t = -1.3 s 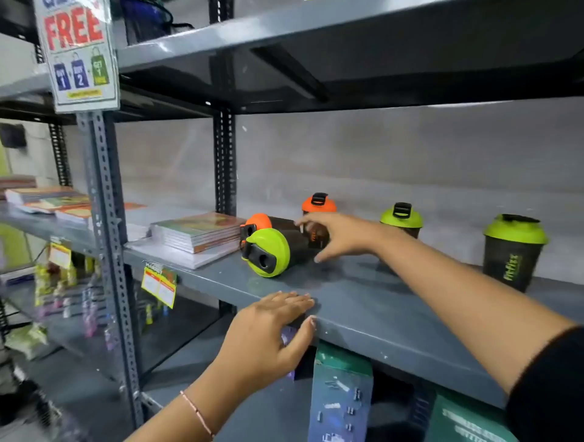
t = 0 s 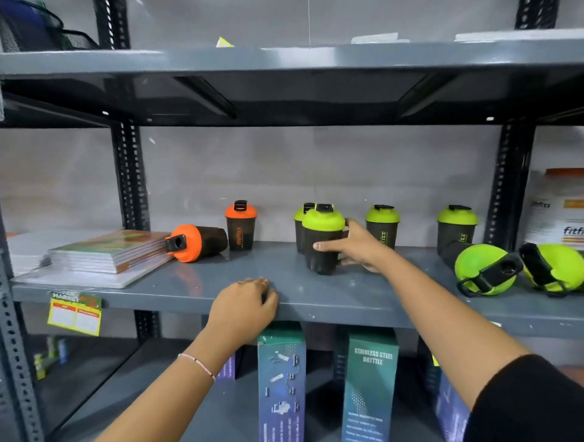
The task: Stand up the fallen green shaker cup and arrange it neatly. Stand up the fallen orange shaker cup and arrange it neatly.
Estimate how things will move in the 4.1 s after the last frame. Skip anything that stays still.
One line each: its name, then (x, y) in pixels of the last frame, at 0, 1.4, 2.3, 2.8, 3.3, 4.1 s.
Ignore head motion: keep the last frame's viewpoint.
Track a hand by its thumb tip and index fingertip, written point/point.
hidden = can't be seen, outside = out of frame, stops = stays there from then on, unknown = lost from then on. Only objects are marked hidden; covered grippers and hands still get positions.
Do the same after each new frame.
green-lidded shaker cup: (323, 240) (331, 248) stops
orange-lidded shaker cup: (198, 242) (198, 242) (201, 206) (238, 238) stops
left hand: (270, 289)/(266, 289) (235, 290)/(233, 294) (229, 290)/(224, 287) (228, 291)/(222, 296) (226, 291)/(221, 294) (226, 291)/(222, 291)
right hand: (314, 248)/(329, 229) (299, 194)/(329, 186) (200, 212)/(192, 182) (230, 235)/(240, 209) (235, 220)/(241, 208) (209, 180)/(257, 198)

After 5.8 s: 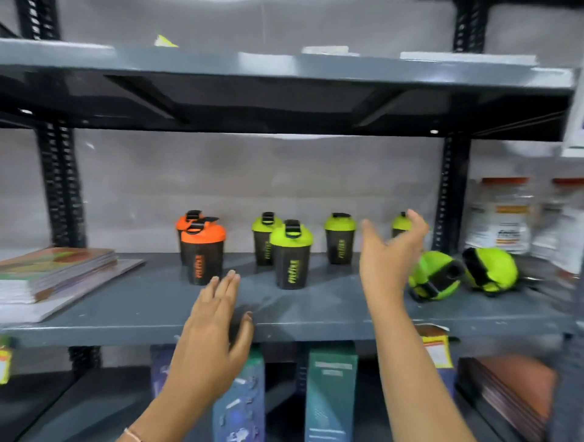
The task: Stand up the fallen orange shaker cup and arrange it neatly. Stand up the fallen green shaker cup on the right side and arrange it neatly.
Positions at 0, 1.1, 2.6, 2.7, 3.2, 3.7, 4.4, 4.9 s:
green-lidded shaker cup: (432, 274) (377, 251) stops
green-lidded shaker cup: (497, 270) (497, 270) (497, 270) (497, 270) (497, 270) (497, 270) (495, 261) (470, 226)
left hand: (247, 317)/(236, 275) (319, 318)/(301, 309) (319, 319)/(303, 307) (319, 319)/(303, 308) (322, 317)/(305, 300) (321, 318)/(304, 309) (391, 314)/(372, 289) (425, 316)/(404, 296)
right hand: (367, 221)/(410, 211) (366, 249)/(374, 219) (366, 230)/(386, 216) (369, 232)/(383, 221) (372, 234)/(378, 220) (371, 233)/(383, 218) (457, 271)/(483, 253) (474, 212)/(469, 197)

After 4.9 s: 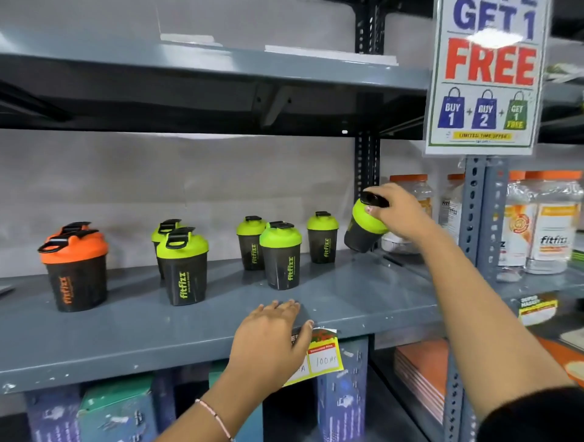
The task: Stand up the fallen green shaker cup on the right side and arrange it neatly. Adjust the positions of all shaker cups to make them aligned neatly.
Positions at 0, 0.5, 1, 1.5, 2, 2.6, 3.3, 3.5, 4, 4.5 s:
green-lidded shaker cup: (183, 267) (183, 267) (183, 267) (183, 267) (183, 267) (183, 267) (184, 267) (179, 267) (148, 270) (146, 270)
orange-lidded shaker cup: (76, 271) (76, 271) (76, 271) (76, 271) (76, 271) (76, 271) (72, 272) (77, 271) (32, 277) (33, 276)
green-lidded shaker cup: (281, 256) (281, 256) (281, 256) (282, 256) (267, 256) (257, 257) stops
green-lidded shaker cup: (367, 223) (356, 250) (359, 251) (362, 250) (354, 250) (342, 252) stops
left hand: (311, 322)/(299, 301) (312, 323)/(299, 298) (312, 322)/(301, 299) (297, 276)/(260, 269) (284, 282)/(255, 271) (274, 287)/(247, 273) (98, 287)/(29, 272) (89, 290)/(52, 276) (44, 296)/outside (47, 303)/outside
right hand: (367, 210)/(365, 195) (349, 226)/(339, 217) (344, 221)/(358, 212) (341, 245)/(392, 226) (343, 277)/(367, 264) (334, 281)/(350, 271) (160, 296)/(213, 255) (152, 297)/(190, 268) (119, 300)/(161, 276) (111, 301)/(160, 274)

